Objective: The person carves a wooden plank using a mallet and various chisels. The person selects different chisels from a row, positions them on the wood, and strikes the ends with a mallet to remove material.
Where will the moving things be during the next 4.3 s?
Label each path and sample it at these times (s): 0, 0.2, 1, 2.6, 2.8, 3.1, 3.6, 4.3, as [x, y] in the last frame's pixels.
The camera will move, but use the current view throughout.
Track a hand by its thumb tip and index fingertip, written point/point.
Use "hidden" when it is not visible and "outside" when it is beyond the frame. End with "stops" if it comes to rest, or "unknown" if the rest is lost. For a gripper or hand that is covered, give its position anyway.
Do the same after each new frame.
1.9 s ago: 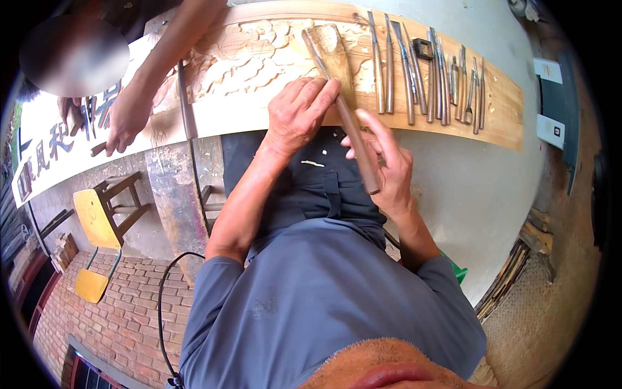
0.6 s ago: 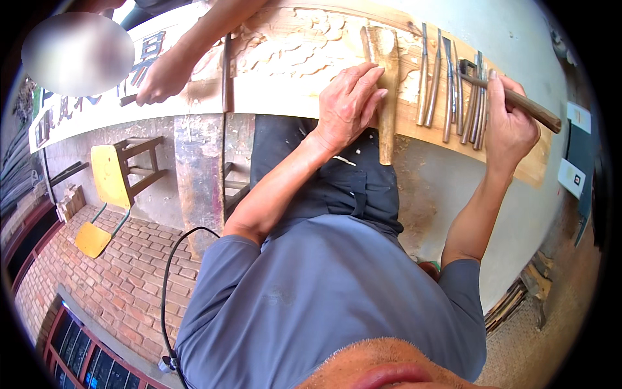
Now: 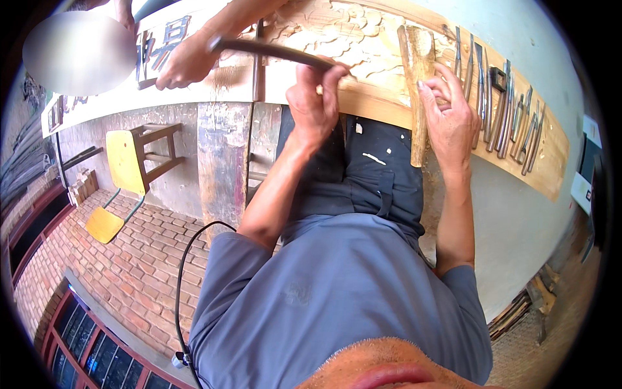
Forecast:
long chisel with brown wooden handle: [287, 54] [262, 56] [270, 35] [290, 17] [298, 17] [271, 27] [285, 28] [313, 25]
wooden mallet: [421, 86] [418, 83] [435, 60] outside [260, 4] [327, 12] [370, 23] [365, 2]
left hand: [340, 70]/[329, 63] [312, 43]/[301, 38] [320, 34]/[308, 32] [330, 31]/[319, 25] [333, 29]/[321, 23] [327, 30]/[313, 25] [331, 35]/[317, 28] [341, 34]/[332, 31]
right hand: [417, 85]/[435, 66] [412, 96]/[442, 77] [427, 80]/[432, 58] outside outside outside [425, 17]/outside [453, 3]/outside

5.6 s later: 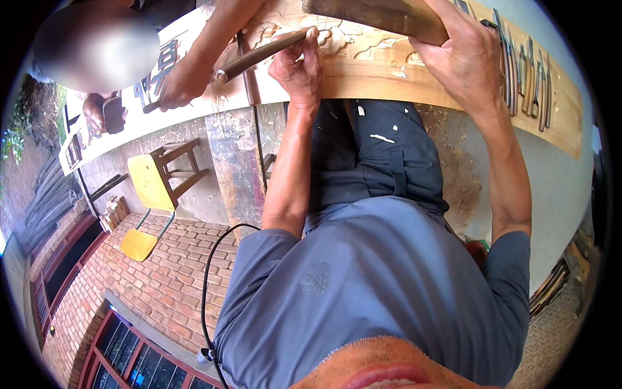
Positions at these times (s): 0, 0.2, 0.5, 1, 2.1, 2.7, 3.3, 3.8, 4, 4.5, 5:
long chisel with brown wooden handle: [269, 52] [279, 47] [300, 29] [316, 55] [332, 106] [343, 97] [374, 27] [378, 66] [383, 62] [404, 39] [402, 2]
wooden mallet: [389, 16] [382, 14] [348, 8] [402, 18] [426, 75] [425, 72] [445, 22] [505, 92] [510, 93] [515, 83] hidden
left hand: [314, 32]/[305, 33] [319, 31]/[311, 31] [324, 25]/[315, 27] [327, 36]/[321, 33] [340, 52]/[330, 50] [341, 47]/[333, 42] [342, 29]/[333, 25] [408, 44]/[360, 55] [412, 39]/[371, 54] [427, 21]/[386, 37] outside/[390, 7]
right hand: [415, 27]/outside [414, 20]/outside outside [437, 32]/[439, 3] [407, 91]/[408, 93] [406, 88]/[415, 85] [440, 34]/outside [467, 87]/[487, 77] [474, 90]/[493, 80] [475, 83]/[498, 70] unknown

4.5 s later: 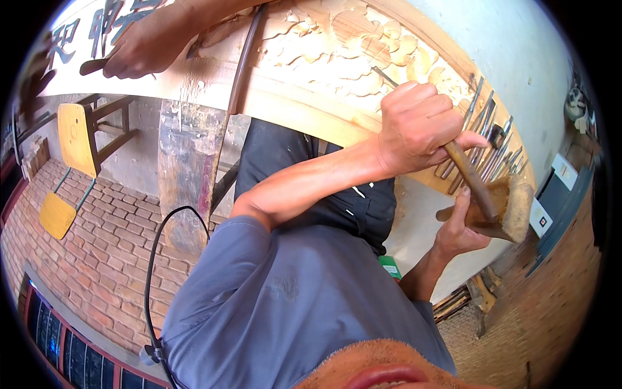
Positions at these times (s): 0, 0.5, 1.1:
long chisel with brown wooden handle: [449, 146] [471, 109] [413, 172]
wooden mallet: [498, 209] [558, 231] [482, 175]
left hand: [480, 147]/[436, 132] [493, 106]/[458, 105] [454, 186]/[414, 145]
right hand: [467, 190]/[491, 188] [541, 203]/[559, 203] [453, 168]/[461, 160]

